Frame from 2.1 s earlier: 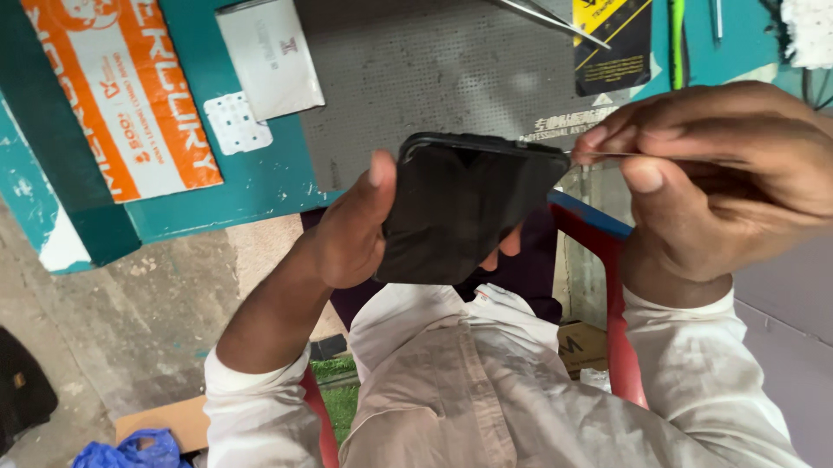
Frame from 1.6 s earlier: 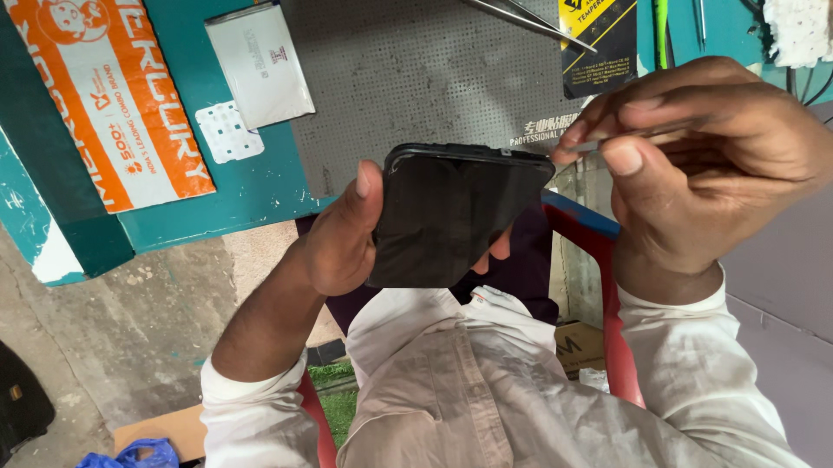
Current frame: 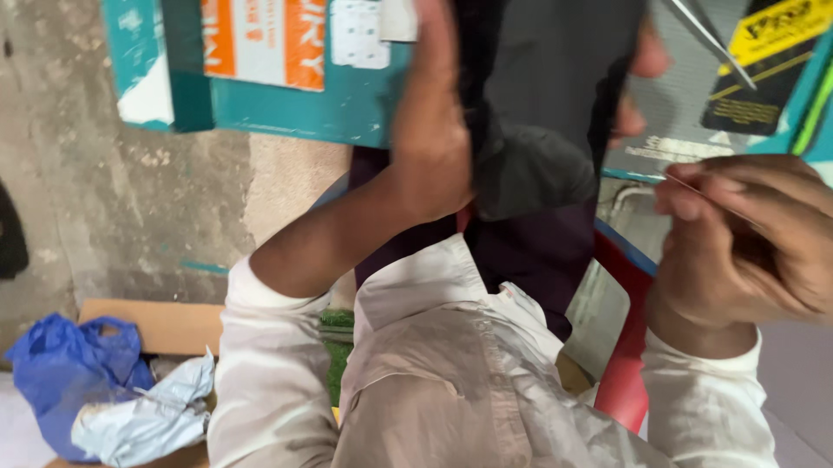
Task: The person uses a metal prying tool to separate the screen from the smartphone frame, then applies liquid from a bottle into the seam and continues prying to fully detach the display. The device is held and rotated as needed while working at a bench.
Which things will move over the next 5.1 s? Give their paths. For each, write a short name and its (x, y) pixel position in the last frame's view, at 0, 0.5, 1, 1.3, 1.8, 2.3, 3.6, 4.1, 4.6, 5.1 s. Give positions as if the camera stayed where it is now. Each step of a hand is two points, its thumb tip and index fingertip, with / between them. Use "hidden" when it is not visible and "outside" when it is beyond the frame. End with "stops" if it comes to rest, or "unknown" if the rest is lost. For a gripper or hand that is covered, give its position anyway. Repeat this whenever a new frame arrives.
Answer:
black smartphone: (547, 85) (504, 84) (500, 89) (496, 91) (503, 98) (512, 95) (527, 100) (527, 109) stops
thin metal prying blade: (709, 199) (694, 184) (684, 183) (675, 181) (669, 180) (660, 183) (635, 181) (637, 184) stops
left hand: (403, 2)/(595, 43) (344, 42)/(578, 67) (339, 60)/(559, 76) (341, 61)/(558, 53) (350, 78)/(575, 81) (362, 85)/(579, 99) (388, 120)/(602, 89) (468, 151)/(481, 88) (428, 158)/(538, 100) (381, 113)/(591, 103)
right hand: (684, 177)/(717, 179) (639, 169)/(677, 169) (623, 169)/(672, 174) (629, 167)/(671, 173) (633, 168)/(674, 179) (629, 165)/(668, 187) (630, 164)/(661, 189) (634, 163)/(666, 189) (636, 165)/(668, 185) (637, 165)/(670, 182)

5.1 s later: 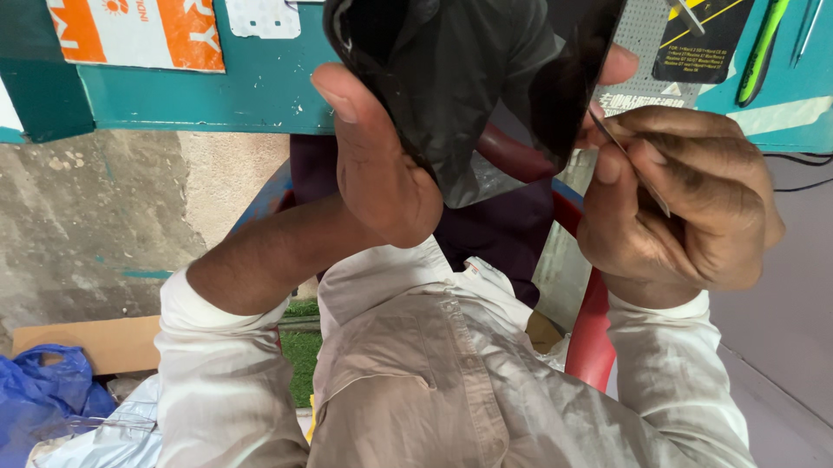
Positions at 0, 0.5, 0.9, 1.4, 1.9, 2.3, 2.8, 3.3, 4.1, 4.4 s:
black smartphone: (479, 78) (454, 70) (366, 3) outside (409, 61) (452, 71) (453, 72) (452, 76) (478, 66) (479, 66)
thin metal prying blade: (630, 162) (645, 112) (575, 16) stops
left hand: (309, 100)/(558, 65) (266, 9)/(511, 31) outside outside outside outside outside/(477, 15) outside/(469, 25) outside outside
right hand: (610, 132)/(648, 149) (632, 106)/(661, 105) (561, 22)/outside outside unknown

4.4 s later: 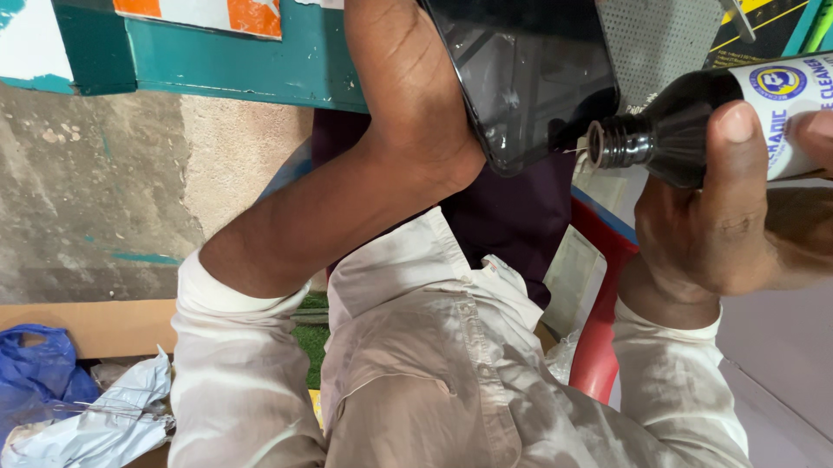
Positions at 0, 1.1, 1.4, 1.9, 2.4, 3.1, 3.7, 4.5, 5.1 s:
black smartphone: (523, 68) (513, 73) (500, 64) outside outside (504, 44) (496, 69) (522, 80) (542, 90)
thin metal prying blade: (664, 18) (664, 18) (664, 18) (664, 18) (664, 18) (642, 103) (626, 168) (594, 169) (577, 172)
dark bottle of cleaner with white label: (726, 124) (757, 110) (806, 57) hidden hidden hidden hidden hidden hidden
left hand: outside outside outside outside outside outside (451, 14)/outside (401, 30)/(411, 10) (421, 41)/(435, 30)
right hand: (696, 129)/(738, 123) (723, 101)/(799, 87) (714, 80)/(821, 41) outside unknown

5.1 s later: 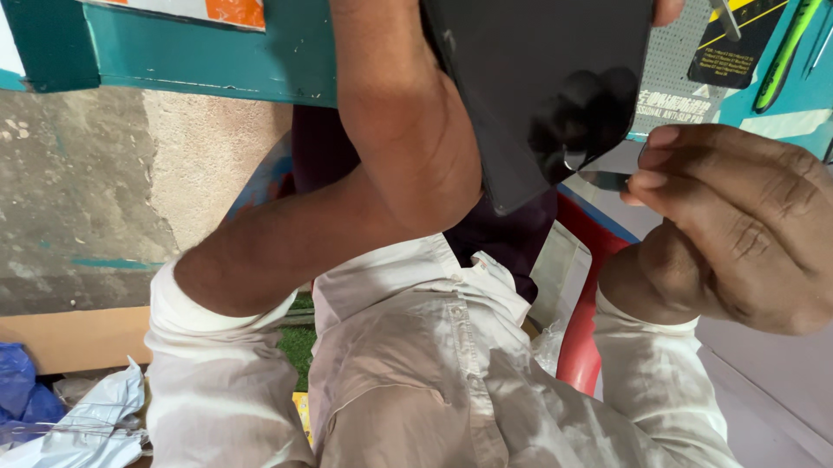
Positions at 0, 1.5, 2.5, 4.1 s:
black smartphone: (547, 81) (536, 39) (531, 44) (538, 32)
thin metal prying blade: (608, 181) (590, 76) (578, 68) (700, 5)
left hand: (417, 26)/(432, 13) outside outside/(516, 4) outside
right hand: (670, 183)/(657, 169) (631, 79)/(604, 68) (599, 80)/(588, 80) (666, 43)/(696, 17)

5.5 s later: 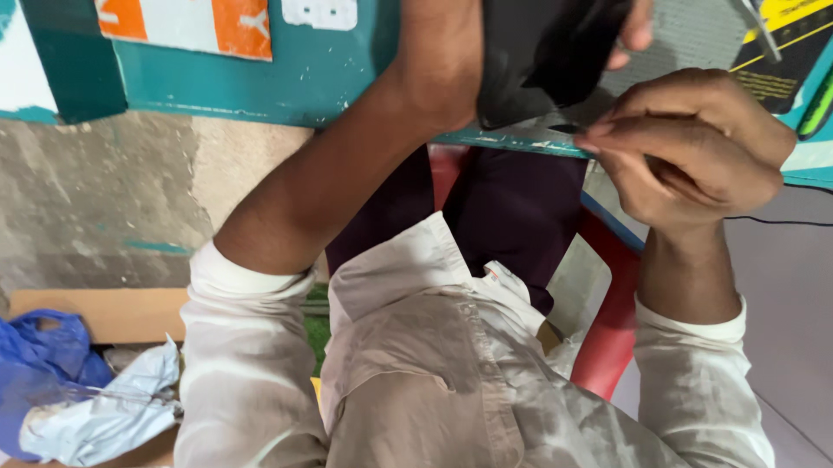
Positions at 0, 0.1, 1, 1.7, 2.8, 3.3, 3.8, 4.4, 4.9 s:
black smartphone: (547, 52) (546, 57) (544, 79) (534, 81) (539, 72) hidden hidden (541, 58) (530, 56)
thin metal prying blade: (570, 130) (575, 134) (551, 124) (589, 106) (560, 120) (540, 119) (541, 116) (551, 106) (554, 102)
right hand: (593, 127)/(614, 124) (582, 131)/(604, 129) (573, 123)/(576, 124) (602, 99)/(610, 88) (606, 107)/(590, 116) (594, 106)/(574, 111) (556, 115)/(561, 120) (613, 95)/(582, 90) (618, 77)/(589, 91)

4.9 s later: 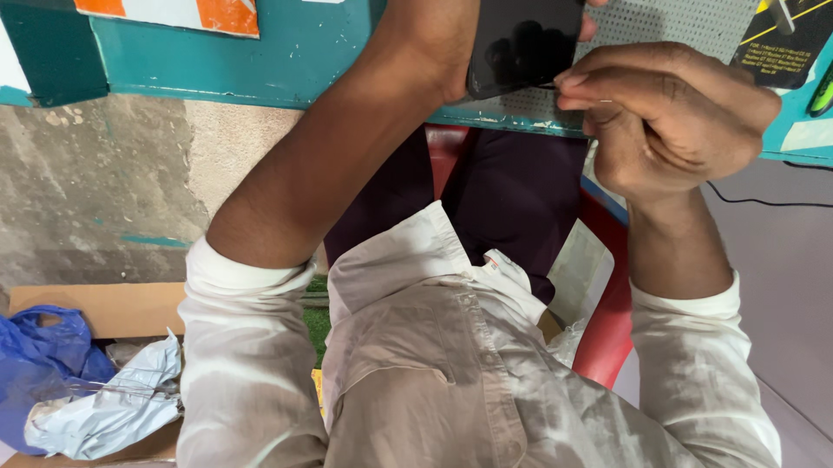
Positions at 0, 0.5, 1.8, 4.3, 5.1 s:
black smartphone: (525, 39) (524, 36) (532, 43) hidden (509, 52)
thin metal prying blade: (549, 87) (543, 91) (571, 91) (557, 80) (564, 66)
left hand: outside outside/(568, 0) outside unknown
right hand: (617, 59)/(587, 74) (571, 91)/(565, 111) (628, 76)/(606, 93) (604, 59)/(580, 68) (611, 52)/(588, 58)

